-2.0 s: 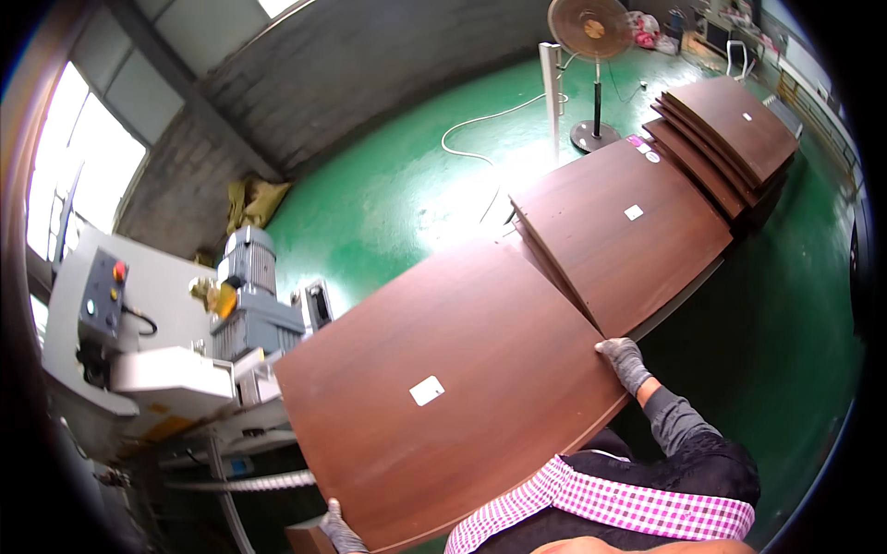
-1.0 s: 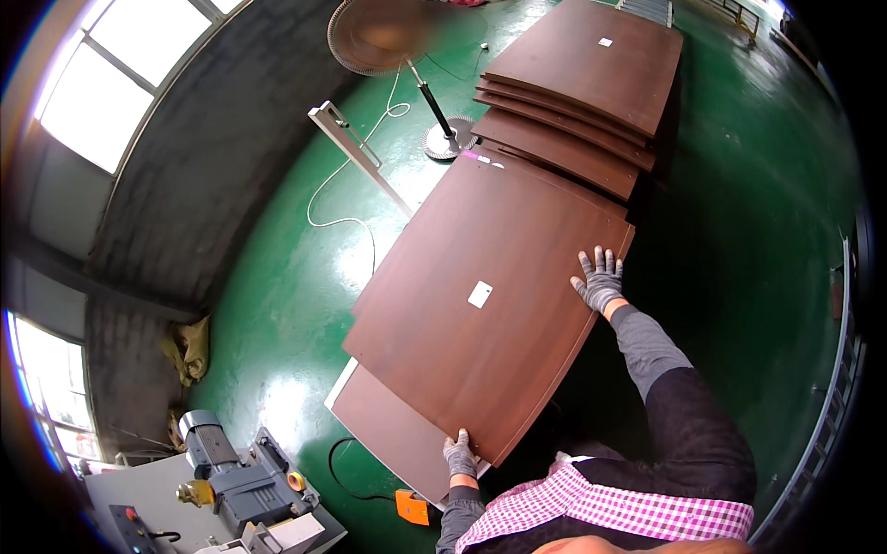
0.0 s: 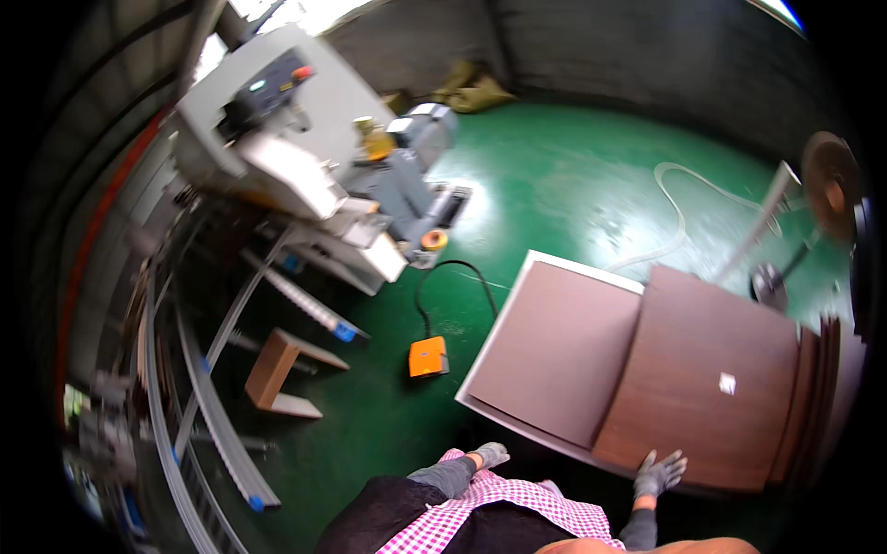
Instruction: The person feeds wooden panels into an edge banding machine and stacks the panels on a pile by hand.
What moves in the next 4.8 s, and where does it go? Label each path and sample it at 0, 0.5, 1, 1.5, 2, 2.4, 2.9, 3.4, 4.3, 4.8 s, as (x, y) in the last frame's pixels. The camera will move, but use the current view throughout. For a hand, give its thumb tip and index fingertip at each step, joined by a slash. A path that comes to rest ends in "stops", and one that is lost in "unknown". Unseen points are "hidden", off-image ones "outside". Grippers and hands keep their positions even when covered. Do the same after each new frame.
wide brown wooden panel with white label: hidden (197, 262) (197, 262) (197, 262) (197, 262) (244, 276) (245, 281) (290, 286) (615, 389) (726, 387)
left hand: (507, 457)/(503, 456) (416, 456)/(415, 458) (353, 416)/(353, 414) (292, 363)/(285, 360) (275, 327)/(260, 319) (283, 321)/(270, 313) (302, 336)/(294, 330) (284, 315)/(271, 307) (440, 366)/(427, 372) (577, 392)/(565, 389)
right hand: (653, 456)/(681, 453) (496, 415)/(505, 410) (432, 404)/(438, 402) (420, 380)/(427, 382) (436, 378)/(440, 385) (407, 352)/(412, 357) (361, 340)/(379, 345) (405, 367)/(411, 365) (678, 454)/(686, 459) (709, 447)/(727, 444)

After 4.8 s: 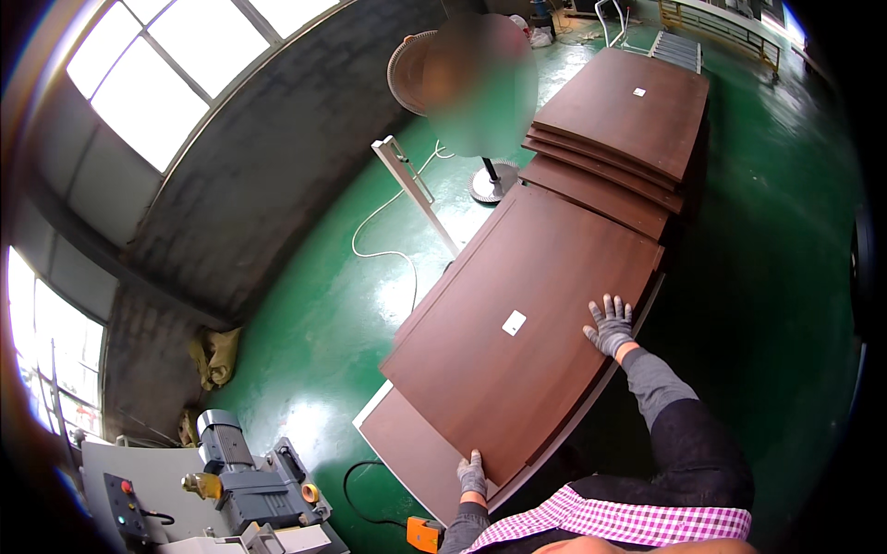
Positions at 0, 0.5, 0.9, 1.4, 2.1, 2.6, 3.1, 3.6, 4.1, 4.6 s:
wide brown wooden panel with white label: (516, 323) (525, 302) (520, 314) (507, 331) stops
left hand: (475, 451)/(471, 457) (489, 431)/(483, 440) (527, 451)/(522, 447) outside outside outside outside outside outside outside

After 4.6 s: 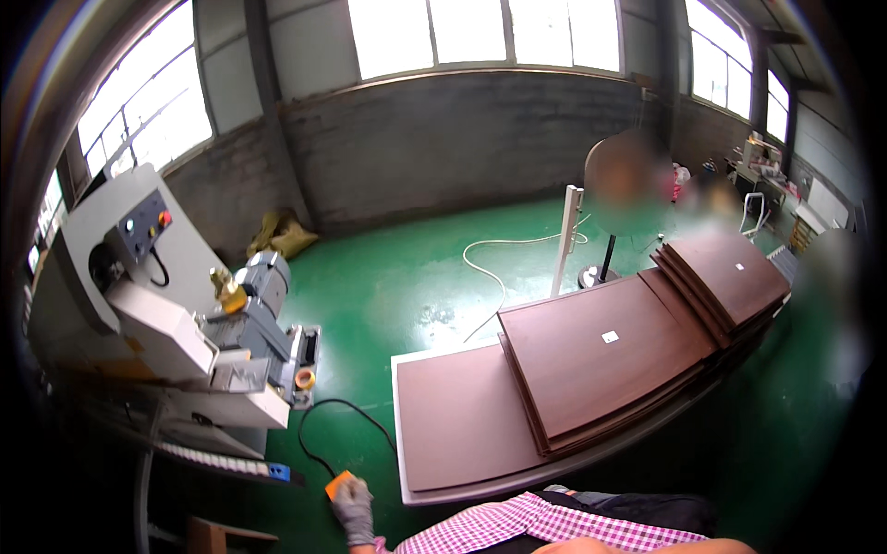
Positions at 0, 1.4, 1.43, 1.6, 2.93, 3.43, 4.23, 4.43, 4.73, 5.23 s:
left hand: (356, 485)/(355, 484) outside (279, 552)/(299, 534) (337, 529)/(346, 525) (395, 511)/(402, 507) (402, 509)/(408, 504) (442, 509)/(447, 504) (439, 505)/(442, 501) (420, 492)/(424, 489) (283, 509)/(263, 507)
right hand: (534, 503)/(536, 502) (531, 474)/(532, 474) (531, 472)/(532, 472) (521, 466)/(521, 466) (513, 473)/(513, 474) (518, 475)/(518, 476) (511, 477)/(510, 479) (511, 474)/(508, 475) (500, 471)/(497, 474) (426, 473)/(427, 475)

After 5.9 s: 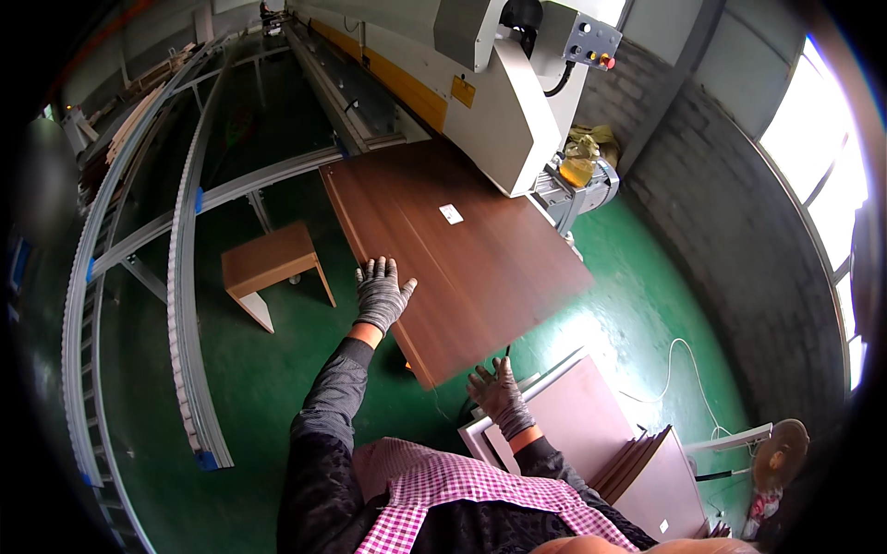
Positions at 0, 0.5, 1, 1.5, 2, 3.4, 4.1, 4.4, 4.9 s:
wide brown wooden panel with white label: (455, 247) (502, 298) (596, 423) (632, 505) (654, 523) (660, 510) stops
narrow brown wooden board with white label: hidden hidden hidden hidden hidden hidden (510, 170) (510, 170) (533, 199)
left hand: (412, 281)/(389, 258) (400, 251)/(380, 231) (440, 309)/(429, 315) (542, 423)/(530, 421) (584, 485)/(581, 472) (449, 432)/(444, 434) (443, 325)/(420, 317) (470, 300)/(435, 288) (474, 300)/(433, 288)
right hand: (506, 360)/(489, 360) (544, 417)/(529, 416) (606, 514)/(594, 516) outside outside (590, 503)/(609, 502) (549, 322)/(532, 328) (556, 282)/(536, 292) (565, 278)/(552, 280)

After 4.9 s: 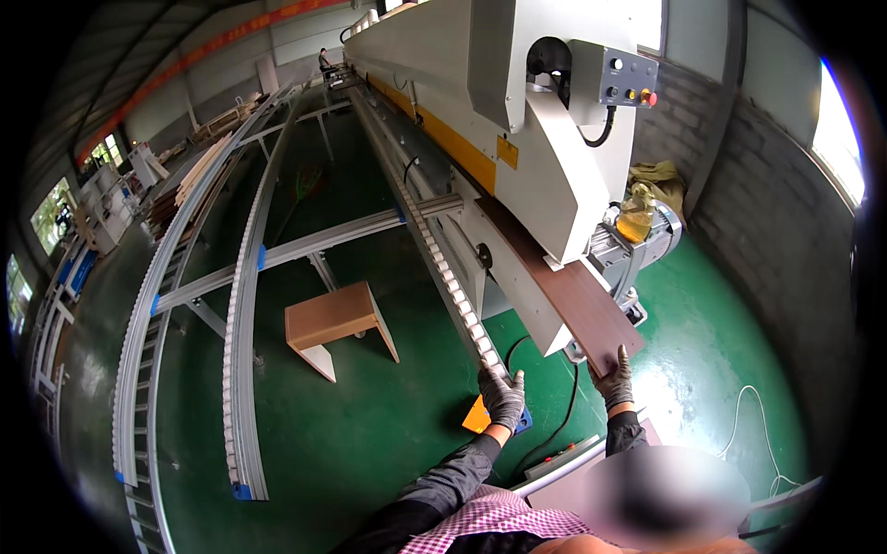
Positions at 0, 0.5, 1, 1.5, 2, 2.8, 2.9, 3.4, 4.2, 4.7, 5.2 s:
narrow brown wooden board with white label: (565, 283) (634, 387) outside outside hidden outside (718, 552) outside stops
left hand: (522, 373)/(482, 360) (546, 373)/(526, 342) (605, 448)/(606, 441) (658, 522)/(656, 519) outside (454, 544)/(456, 545) (461, 533)/(464, 534) (477, 435)/(468, 421) (529, 377)/(491, 359) stops
right hand: (621, 347)/(608, 347) (649, 466)/(643, 470) outside unknown

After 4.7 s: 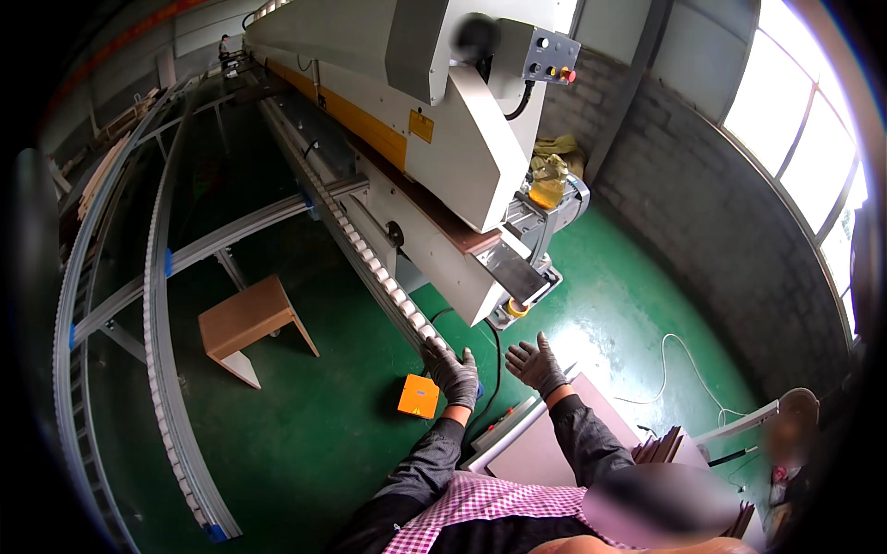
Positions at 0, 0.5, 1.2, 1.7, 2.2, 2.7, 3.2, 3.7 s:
narrow brown wooden board with white label: (427, 206) (427, 206) (526, 279) (651, 429) (666, 530) outside (675, 550) (652, 528)
left hand: (464, 349)/(425, 336) (464, 351)/(426, 337) (466, 345)/(436, 327) (518, 341)/(524, 338) (590, 463)/(589, 463) (595, 504)/(595, 502) (519, 494)/(516, 496) (430, 504)/(432, 507)
right hand: (541, 332)/(518, 342) (546, 319)/(523, 330) (572, 339)/(564, 342) (640, 489)/(632, 487) outside (650, 546)/(662, 547) (647, 549)/(667, 546) (578, 505)/(581, 495)

